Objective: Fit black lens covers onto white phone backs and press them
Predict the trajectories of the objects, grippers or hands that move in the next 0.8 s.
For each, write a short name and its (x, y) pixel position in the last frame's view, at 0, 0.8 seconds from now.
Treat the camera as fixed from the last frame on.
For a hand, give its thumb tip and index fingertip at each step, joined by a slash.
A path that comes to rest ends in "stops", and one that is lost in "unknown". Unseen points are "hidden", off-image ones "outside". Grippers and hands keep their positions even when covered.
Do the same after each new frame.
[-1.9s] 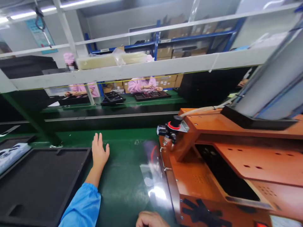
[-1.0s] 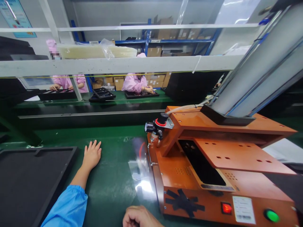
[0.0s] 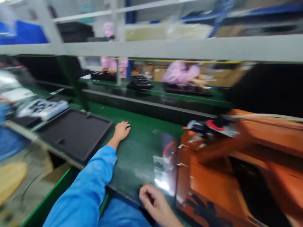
left hand: (129, 129)/(131, 127) (94, 220)/(89, 207)
right hand: (140, 195)/(142, 202) (140, 208)/(142, 213)

